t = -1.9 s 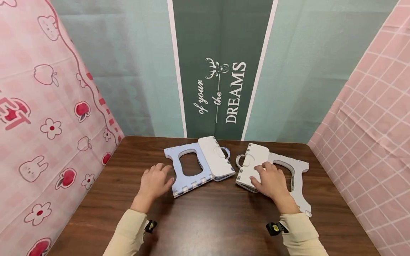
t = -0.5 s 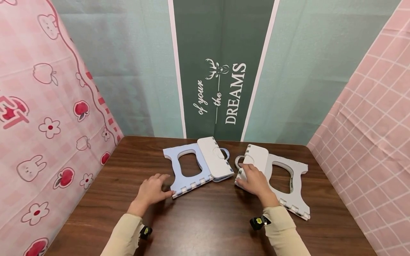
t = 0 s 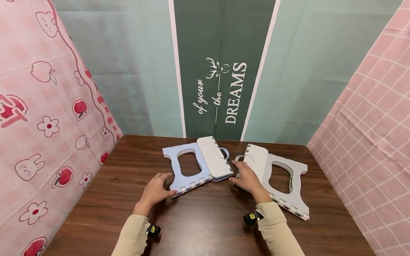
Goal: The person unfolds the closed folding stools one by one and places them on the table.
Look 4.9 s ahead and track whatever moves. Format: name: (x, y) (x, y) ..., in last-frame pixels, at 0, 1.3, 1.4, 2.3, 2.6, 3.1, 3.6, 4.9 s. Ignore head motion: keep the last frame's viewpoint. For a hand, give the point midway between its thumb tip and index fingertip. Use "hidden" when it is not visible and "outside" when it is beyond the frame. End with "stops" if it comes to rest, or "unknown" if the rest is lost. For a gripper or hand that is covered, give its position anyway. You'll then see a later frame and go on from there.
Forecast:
blue and white folding stool: (197, 165) (196, 164) (196, 164) (197, 163) (199, 163) (200, 162) (200, 160) (200, 157)
right hand: (236, 171) (229, 171) (229, 172) (227, 172) (230, 172) (231, 171) (230, 169) (226, 165)

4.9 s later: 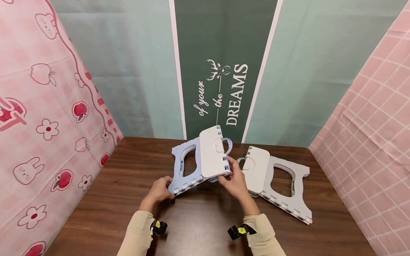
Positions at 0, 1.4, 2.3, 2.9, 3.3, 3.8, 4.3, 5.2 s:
blue and white folding stool: (201, 159) (197, 156) (192, 153) (187, 152) (183, 151) (181, 150) (178, 150) (173, 149)
right hand: (227, 168) (215, 163) (204, 157) (194, 155) (187, 154) (183, 154) (177, 153) (169, 151)

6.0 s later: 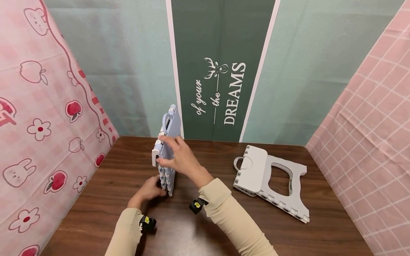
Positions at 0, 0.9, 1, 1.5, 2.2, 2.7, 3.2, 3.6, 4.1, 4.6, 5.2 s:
left hand: (168, 189) (167, 185) (167, 184) (167, 179) (166, 178) (167, 179) (167, 180) (167, 179) (167, 180) (167, 179) (163, 180)
right hand: (161, 150) (161, 150) (161, 150) (160, 150) (166, 153) (173, 163) (173, 170) (170, 174) (169, 178) (169, 178) (171, 181)

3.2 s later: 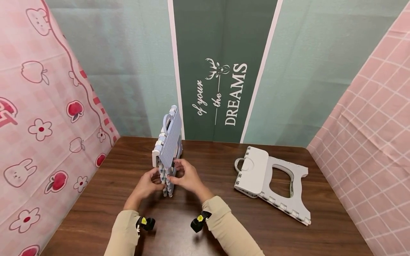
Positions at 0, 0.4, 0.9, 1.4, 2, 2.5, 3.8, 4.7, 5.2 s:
left hand: (168, 181) (168, 180) (167, 180) (167, 180) (163, 181) (161, 181) (157, 181) (155, 181) (153, 182)
right hand: (173, 171) (171, 175) (170, 179) (170, 179) (172, 182) (174, 182) (179, 182) (183, 182) (184, 182)

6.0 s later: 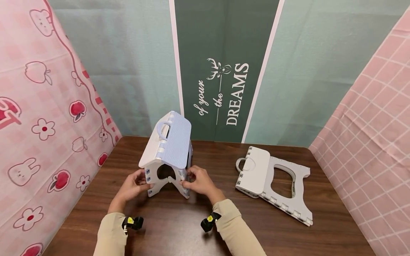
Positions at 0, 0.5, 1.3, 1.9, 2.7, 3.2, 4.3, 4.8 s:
left hand: (153, 182) (153, 183) (152, 182) (152, 176) (141, 171) (143, 164) (157, 154) (158, 154)
right hand: (187, 182) (187, 182) (186, 182) (188, 176) (191, 169) (187, 163) (170, 158) (170, 157)

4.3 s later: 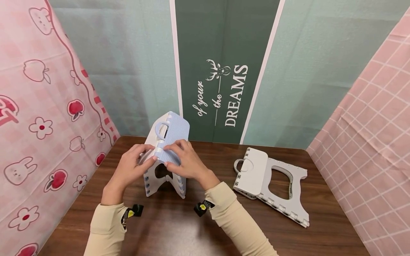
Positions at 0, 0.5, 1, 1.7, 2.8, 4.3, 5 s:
left hand: (156, 155) (157, 154) (157, 155) (158, 156) (158, 158) (184, 166) (203, 167)
right hand: (168, 158) (168, 157) (168, 158) (167, 158) (166, 160) (191, 166) (210, 165)

